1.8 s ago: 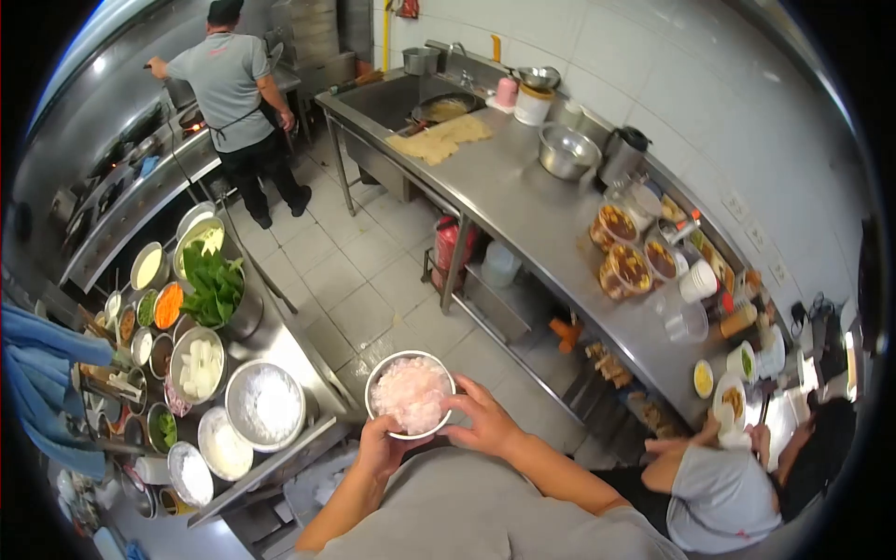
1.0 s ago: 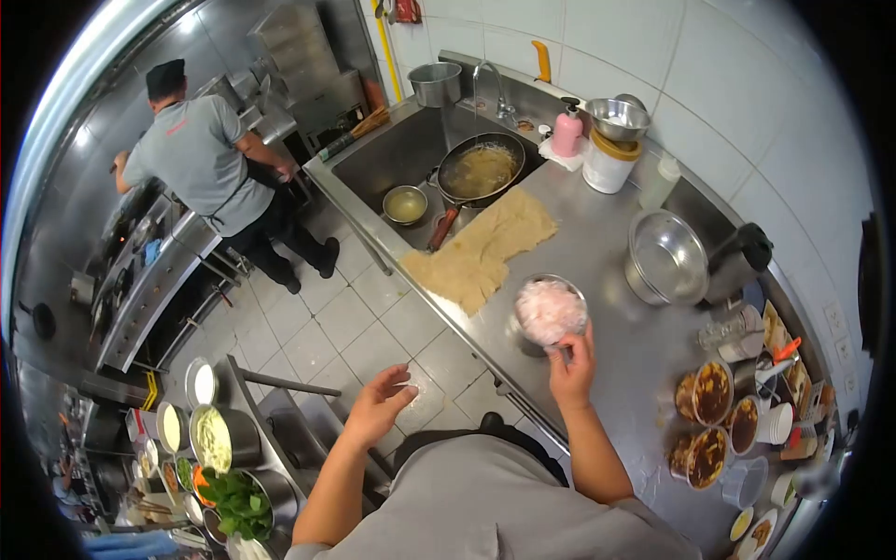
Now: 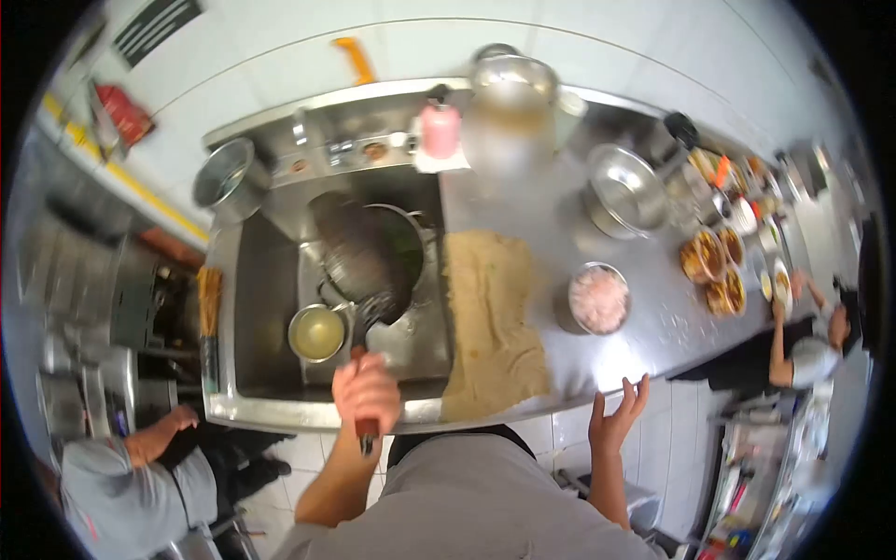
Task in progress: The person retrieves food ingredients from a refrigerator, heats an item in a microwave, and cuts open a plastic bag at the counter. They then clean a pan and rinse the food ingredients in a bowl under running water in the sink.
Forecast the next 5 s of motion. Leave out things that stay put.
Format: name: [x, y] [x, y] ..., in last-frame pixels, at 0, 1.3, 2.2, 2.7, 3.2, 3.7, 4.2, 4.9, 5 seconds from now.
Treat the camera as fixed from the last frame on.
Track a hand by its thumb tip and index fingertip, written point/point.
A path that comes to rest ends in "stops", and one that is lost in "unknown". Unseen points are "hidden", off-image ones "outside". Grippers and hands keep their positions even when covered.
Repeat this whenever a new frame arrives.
black pan with wooden handle: [361, 259] [353, 260] [355, 254] [327, 252] [316, 257] [301, 261] [289, 263] [285, 260] [276, 259]
bamboo wok brush: [210, 326] [210, 320] [403, 271] [345, 285] [371, 269] [350, 228] [333, 237] [376, 227] [345, 205]
left hand: [352, 359]/[351, 374] [230, 352]/[204, 344] [393, 355]/[396, 352] [339, 343]/[346, 354] [332, 346]/[342, 353] [311, 339]/[326, 352] [316, 343]/[330, 348] [314, 340]/[323, 342] [308, 335]/[320, 341]
right hand: [605, 392]/[628, 376] [501, 341]/[494, 316] [397, 313]/[405, 278] [348, 291]/[348, 267] [367, 284]/[364, 260] [353, 241]/[356, 228] [328, 277]/[332, 252] [375, 241]/[357, 221] [358, 233]/[342, 212]

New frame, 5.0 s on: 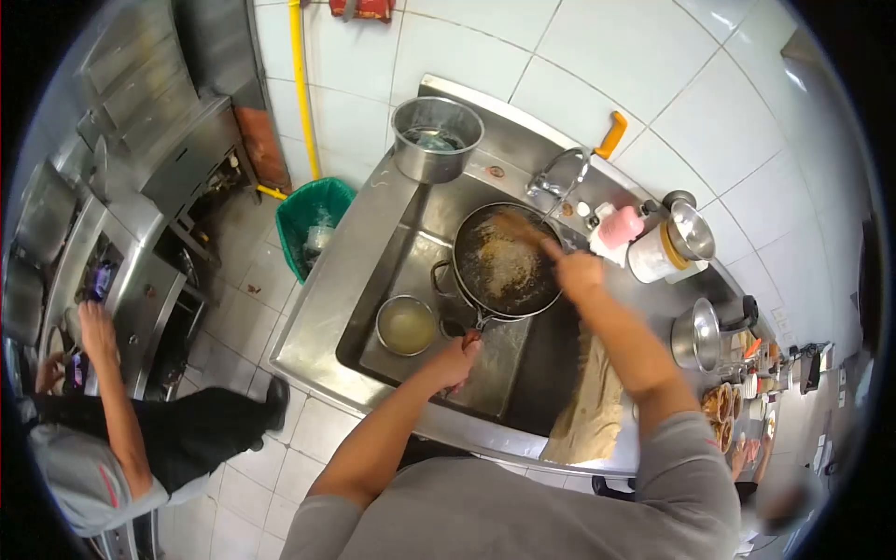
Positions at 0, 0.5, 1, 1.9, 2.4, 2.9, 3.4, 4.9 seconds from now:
small cylindrical steel container: [666, 401] [666, 401] [666, 401] [666, 401] [666, 401] [666, 401] [669, 406] [530, 200]
black pan with wooden handle: [508, 260] [512, 260] [519, 263] [529, 266] [508, 269] stops
bamboo wok brush: [536, 239] [498, 263] [491, 298] [581, 402] stops
steel strainer bowl: [703, 333] [703, 333] [703, 333] [703, 333] [707, 337] [555, 273] [523, 269] [523, 269]
pile of raw pink meat pieces: [675, 401] [675, 401] [675, 401] [675, 401] [675, 401] [675, 401] [676, 405] [533, 278]
left hand: [480, 341]/[473, 349] [481, 338]/[473, 351] [496, 348]/[490, 355] [499, 385]/[495, 377] [470, 359]/[458, 346] [533, 293]/[530, 289] [527, 302]/[516, 299] [371, 441]/[364, 425]
right hand: [556, 276]/[548, 249] [540, 296]/[529, 268] [541, 331]/[535, 301] [694, 375]/[702, 367] [708, 356]/[716, 350] [598, 360]/[602, 350] [658, 425]/[669, 425] [566, 204]/[554, 206]

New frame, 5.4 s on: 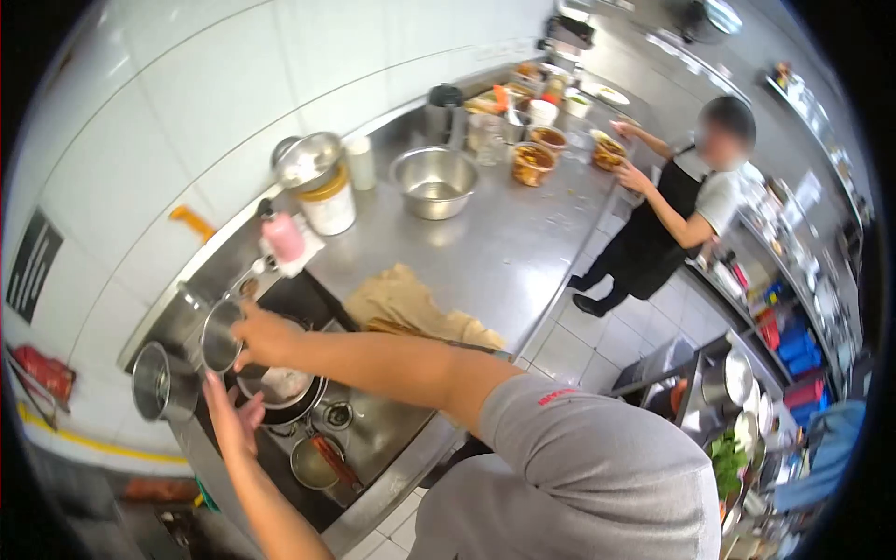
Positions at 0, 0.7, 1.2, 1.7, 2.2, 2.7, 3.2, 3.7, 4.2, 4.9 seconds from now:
small cylindrical steel container: [227, 336] [223, 319] [225, 324] [234, 324] [316, 375] [316, 361] [381, 319] [425, 254] stops
black pan with wooden handle: [281, 385] [281, 385] [281, 385] [281, 385] [271, 372] [269, 371] [277, 367] stops
pile of raw pink meat pieces: [284, 382] [284, 382] [284, 382] [284, 382] [284, 382] [284, 382] [284, 382] [284, 382] [284, 382] [288, 355]
left hand: [223, 374]/[232, 373] [208, 332]/[216, 331] [210, 341]/[215, 341] [230, 345]/[224, 335] [322, 377]/[328, 363] [330, 386]/[333, 380] [382, 395]/[371, 379] [346, 519]/[331, 518] [360, 550]/[337, 556] [305, 358]/[299, 333]
right hand: [243, 368]/[243, 342] [582, 411]/[591, 395] [592, 473]/[599, 467] [515, 388]/[510, 380] [352, 409]/[352, 413] [376, 421]/[374, 417] [419, 343]/[413, 338] [445, 280]/[442, 256] [494, 300]/[490, 291] [598, 443]/[607, 442]

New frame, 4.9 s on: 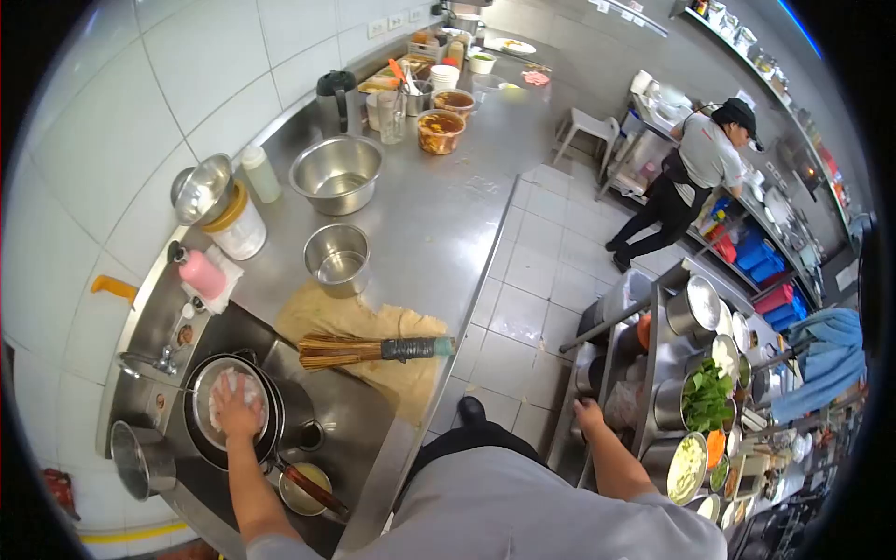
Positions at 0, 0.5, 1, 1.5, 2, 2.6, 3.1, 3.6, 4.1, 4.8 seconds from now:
left hand: [253, 397]/[240, 374] [229, 387]/[220, 369] [251, 418]/[224, 380] [249, 410]/[229, 385] [242, 390]/[227, 375] [223, 396]/[222, 391] [189, 369]/[193, 385] [155, 355]/[166, 353] [238, 404]/[224, 384] [227, 415]/[215, 401]
right hand: [572, 401]/[582, 397] [562, 502]/[563, 493] [559, 479]/[569, 473] [559, 481]/[566, 476] [557, 479]/[563, 475] [553, 474]/[561, 467] [557, 475]/[564, 470] [556, 469]/[564, 463] [555, 481]/[563, 476] [550, 471]/[557, 464]

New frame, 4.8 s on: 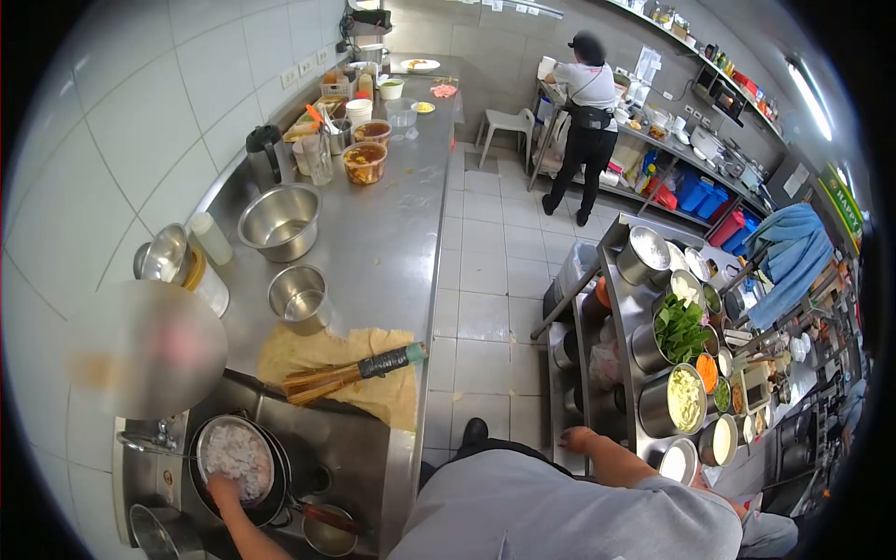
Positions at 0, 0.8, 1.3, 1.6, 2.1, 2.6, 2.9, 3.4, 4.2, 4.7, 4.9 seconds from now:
left hand: [235, 476]/[220, 466] [226, 464]/[216, 448] [224, 459]/[208, 444] [234, 462]/[214, 453] [253, 475]/[232, 471] [273, 488]/[247, 483] [248, 471]/[232, 471] [227, 458]/[222, 453] [220, 460]/[214, 454] [190, 443]/[183, 434] [177, 440]/[176, 435]
right hand: [556, 443]/[560, 435] [555, 440]/[563, 434] [412, 224]/[411, 217] [382, 174]/[390, 168] [381, 156]/[381, 158] [372, 163]/[372, 166] [388, 174]/[385, 177] [555, 395]/[551, 381] [542, 415]/[543, 410] [555, 423]/[555, 418] [540, 420]/[543, 413]

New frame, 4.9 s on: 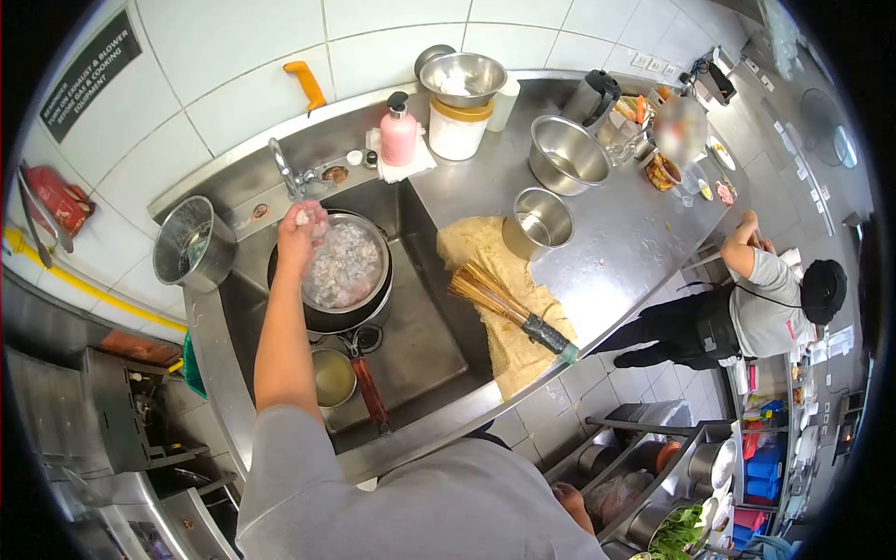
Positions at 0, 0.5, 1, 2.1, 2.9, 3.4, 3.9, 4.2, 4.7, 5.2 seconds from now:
steel strainer bowl: [340, 262] [340, 262] [340, 262] [337, 262] [332, 236] [335, 245] [326, 243] [321, 242] [329, 239] [319, 240]
pile of raw pink meat pieces: [342, 263] [342, 262] [348, 262] [338, 263] [319, 237] [317, 247] [312, 245] [299, 247] [316, 241] [305, 245]
left hand: [313, 206]/[317, 201] [315, 202]/[319, 225] [349, 255]/[345, 238] [301, 282]/[297, 277] [316, 275]/[313, 262] [322, 279]/[326, 270] [313, 274]/[317, 266] stops
right hand: [553, 487]/[557, 484] [549, 493]/[555, 490] [549, 488]/[555, 483] [549, 481]/[551, 480] [341, 214]/[333, 219] [337, 213]/[330, 224] [334, 208]/[333, 220] [301, 231]/[296, 227] [327, 263]/[322, 240] [328, 247]/[327, 218]

